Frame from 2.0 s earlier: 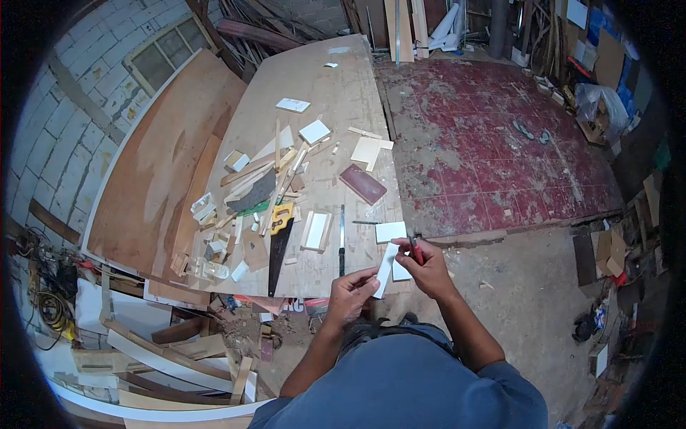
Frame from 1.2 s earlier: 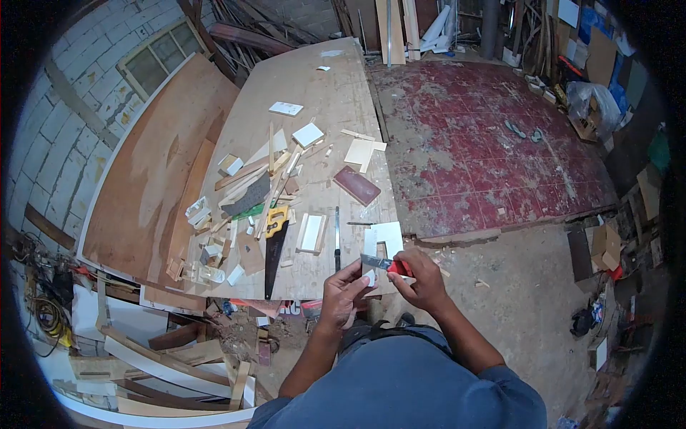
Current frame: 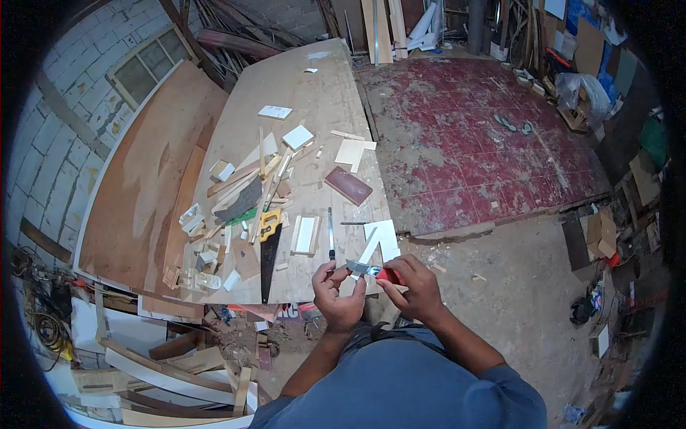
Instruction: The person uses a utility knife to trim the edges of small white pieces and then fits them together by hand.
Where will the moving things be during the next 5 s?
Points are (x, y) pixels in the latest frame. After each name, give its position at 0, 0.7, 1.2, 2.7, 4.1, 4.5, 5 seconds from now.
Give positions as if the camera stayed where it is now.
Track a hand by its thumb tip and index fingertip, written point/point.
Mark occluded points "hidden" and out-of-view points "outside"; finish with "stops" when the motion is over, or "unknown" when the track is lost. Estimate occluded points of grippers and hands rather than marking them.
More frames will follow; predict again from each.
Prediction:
red utility knife: (378, 272) (395, 259) (389, 263) (392, 261) (381, 273) (381, 275) (385, 270)
small white-faced wood strip: (367, 253) (361, 261) (362, 260) (361, 266) stops
left hand: (362, 278)/(333, 261) (359, 281)/(333, 272) (358, 281)/(335, 276) (362, 269)/(371, 261) (361, 274)/(366, 262) stops
right hand: (382, 283)/(389, 266) (397, 269)/(404, 256) (392, 273)/(399, 258) (391, 270)/(398, 258) (378, 284)/(383, 268) (376, 286)/(381, 269) (380, 279)/(385, 265)

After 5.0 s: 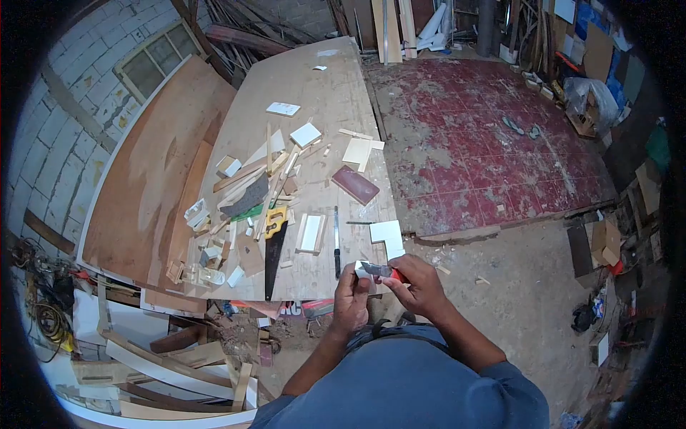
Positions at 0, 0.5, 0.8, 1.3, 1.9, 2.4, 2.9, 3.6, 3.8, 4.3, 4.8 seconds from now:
red utility knife: (390, 272) (407, 265) (405, 273) (403, 274) (411, 270) (405, 273) (404, 275) (403, 278) (405, 279) stops
small white-faced wood strip: (363, 271) (368, 271) (370, 275) (373, 276) (374, 272) (374, 273) (373, 275) (372, 278) (372, 279) (374, 285) (367, 288)
right hand: (385, 282)/(391, 268) (403, 275)/(416, 261) (400, 285)/(416, 267) (399, 287)/(415, 268) (408, 283)/(424, 264) (402, 288)/(417, 266) (400, 290)/(414, 269) (402, 292)/(416, 271) stops

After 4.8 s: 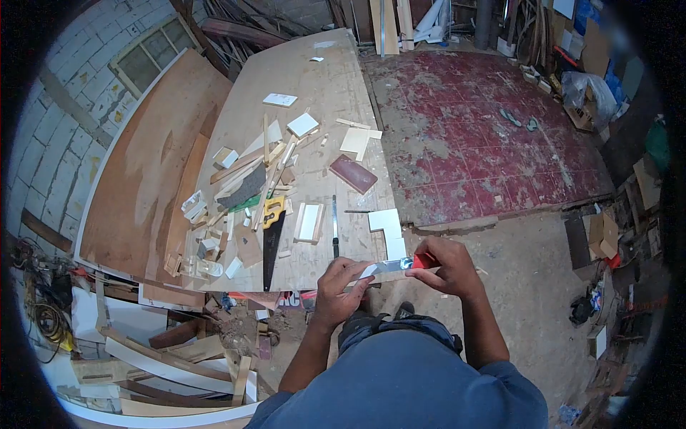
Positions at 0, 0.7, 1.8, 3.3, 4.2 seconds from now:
red utility knife: (413, 263) (428, 252) (340, 272) (248, 246) (249, 251)
small white-faced wood strip: (369, 272) (352, 268) (318, 264) (242, 239) (242, 244)
left hand: (369, 278)/(370, 263) (354, 273)/(350, 262) (323, 274)/(315, 257) (243, 244)/(239, 230) (245, 250)/(240, 233)
right hand: (408, 275)/(423, 257) (422, 261)/(438, 249) (352, 282)/(350, 264) (257, 258)/(250, 241) (257, 264)/(250, 245)

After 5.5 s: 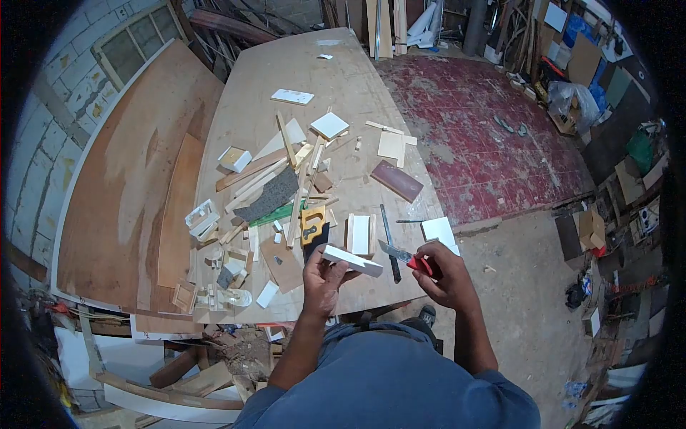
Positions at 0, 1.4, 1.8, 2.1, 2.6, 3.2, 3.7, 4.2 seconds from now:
red utility knife: (411, 260) (418, 252) (434, 277) (434, 291) (416, 269) (407, 256) (409, 264) (410, 251)
small white-faced wood strip: (352, 261) (345, 244) (378, 259) (383, 261) (358, 263) (336, 266) (347, 262) (366, 272)
left hand: (344, 261)/(341, 249) (336, 242)/(333, 238) (370, 253)/(369, 251) (381, 253)/(383, 251) (354, 256)/(357, 253) (331, 260)/(334, 259) (340, 257)/(343, 257) (362, 269)/(361, 269)
right hand: (417, 273)/(420, 256) (421, 269)/(433, 259) (431, 287)/(441, 282) (434, 299)/(440, 293) (419, 268)/(418, 278) (402, 277)/(406, 270) (406, 281)/(405, 277) (408, 269)/(414, 263)

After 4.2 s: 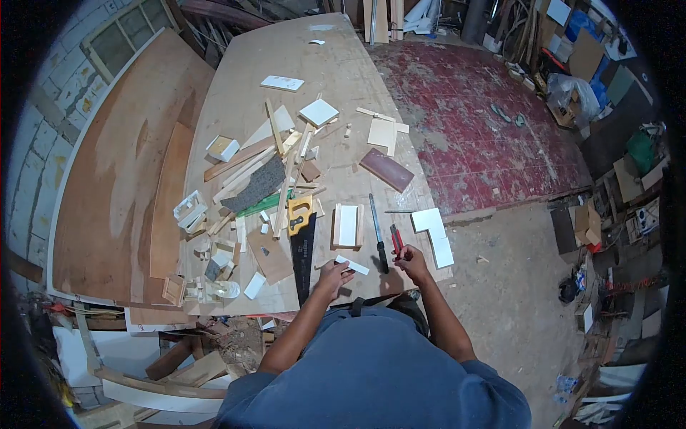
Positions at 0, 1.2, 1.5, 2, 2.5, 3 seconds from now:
small white-faced wood strip: (352, 265) (353, 252) (348, 244) stops
left hand: (347, 262)/(347, 262) (340, 250)/(343, 251) (333, 241)/(335, 240) (332, 241)/(331, 244) (331, 240)/(329, 240) (332, 239)/(328, 238)
right hand: (396, 263)/(401, 256) (365, 254)/(365, 251) (361, 244)/(361, 242) stops

